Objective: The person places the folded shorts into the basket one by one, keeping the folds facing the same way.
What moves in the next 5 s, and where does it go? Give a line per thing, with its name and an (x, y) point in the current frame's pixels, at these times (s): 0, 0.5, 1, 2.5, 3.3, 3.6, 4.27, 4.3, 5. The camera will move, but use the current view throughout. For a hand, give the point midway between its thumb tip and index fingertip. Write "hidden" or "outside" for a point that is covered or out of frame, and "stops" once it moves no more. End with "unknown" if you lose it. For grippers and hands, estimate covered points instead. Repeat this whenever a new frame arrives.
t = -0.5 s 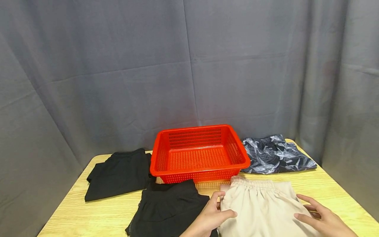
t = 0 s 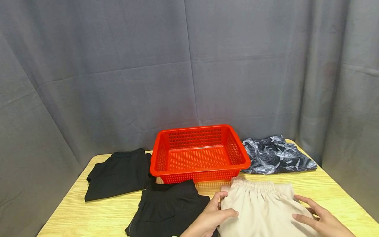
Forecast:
beige folded shorts: (265, 214) (265, 215) (265, 215) (267, 213) (272, 211) (272, 208) (267, 199) (266, 199) (259, 194)
left hand: (232, 198) (235, 199) (237, 201) (240, 202) (244, 202) (243, 198) (236, 192) (236, 192) (227, 186)
right hand: (289, 200) (283, 199) (282, 202) (287, 201) (295, 199) (296, 196) (292, 188) (292, 188) (284, 182)

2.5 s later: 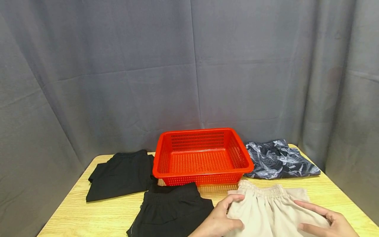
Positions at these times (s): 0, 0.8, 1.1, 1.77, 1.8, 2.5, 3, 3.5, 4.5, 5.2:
beige folded shorts: (271, 218) (276, 216) (276, 213) (271, 204) (270, 204) (263, 198) (256, 194) (248, 189) (232, 182) (221, 175)
left hand: (243, 206) (247, 206) (247, 202) (240, 196) (240, 195) (231, 190) (224, 184) (217, 179) (202, 174) (192, 168)
right hand: (290, 206) (299, 205) (300, 201) (296, 193) (296, 193) (288, 186) (280, 181) (273, 175) (254, 169) (243, 163)

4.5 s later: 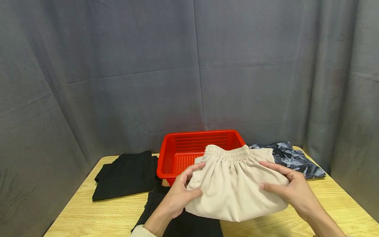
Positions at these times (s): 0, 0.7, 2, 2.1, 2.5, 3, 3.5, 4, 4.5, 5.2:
beige folded shorts: (234, 183) (224, 176) (216, 164) (216, 164) (213, 159) (211, 155) (210, 152) (207, 149) (205, 149) (205, 153)
left hand: (205, 175) (195, 169) (189, 158) (189, 157) (188, 153) (186, 149) (185, 147) (184, 143) (182, 144) (184, 149)
right hand: (257, 170) (245, 164) (237, 154) (237, 154) (236, 150) (234, 147) (231, 144) (227, 143) (224, 143) (223, 147)

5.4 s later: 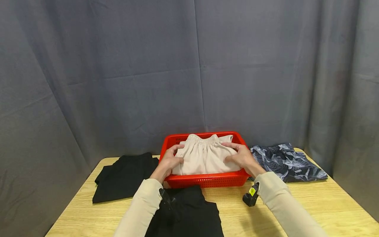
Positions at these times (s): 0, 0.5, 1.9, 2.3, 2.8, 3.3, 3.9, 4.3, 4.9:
beige folded shorts: (205, 156) (204, 159) (204, 163) stops
left hand: (185, 152) (186, 155) (187, 161) (187, 161) (185, 163) (184, 163) (186, 159) (188, 157) (189, 155)
right hand: (222, 150) (221, 154) (221, 159) (223, 159) (224, 161) (224, 162) (223, 156) stops

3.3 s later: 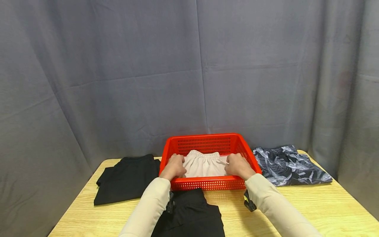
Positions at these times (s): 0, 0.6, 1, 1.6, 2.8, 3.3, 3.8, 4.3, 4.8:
left hand: (186, 165) (188, 161) (189, 159) (190, 157) (193, 157) (191, 157) (187, 157) (181, 160) (174, 162)
right hand: (226, 164) (226, 158) (227, 156) (226, 156) (228, 154) (228, 154) (228, 156) (229, 157) (232, 161)

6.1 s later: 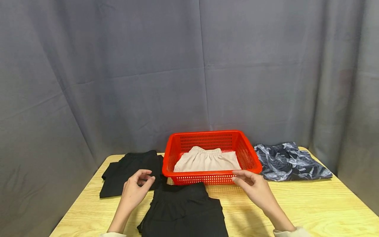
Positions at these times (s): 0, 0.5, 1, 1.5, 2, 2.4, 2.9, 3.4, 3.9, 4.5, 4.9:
left hand: (157, 172) (154, 177) (155, 183) (157, 189) (158, 190) (159, 192) (160, 193) (161, 193) (161, 192) stops
right hand: (230, 172) (226, 180) (225, 181) (222, 186) (218, 192) (216, 196) (214, 198) (211, 195) (205, 195) (203, 195) (202, 199)

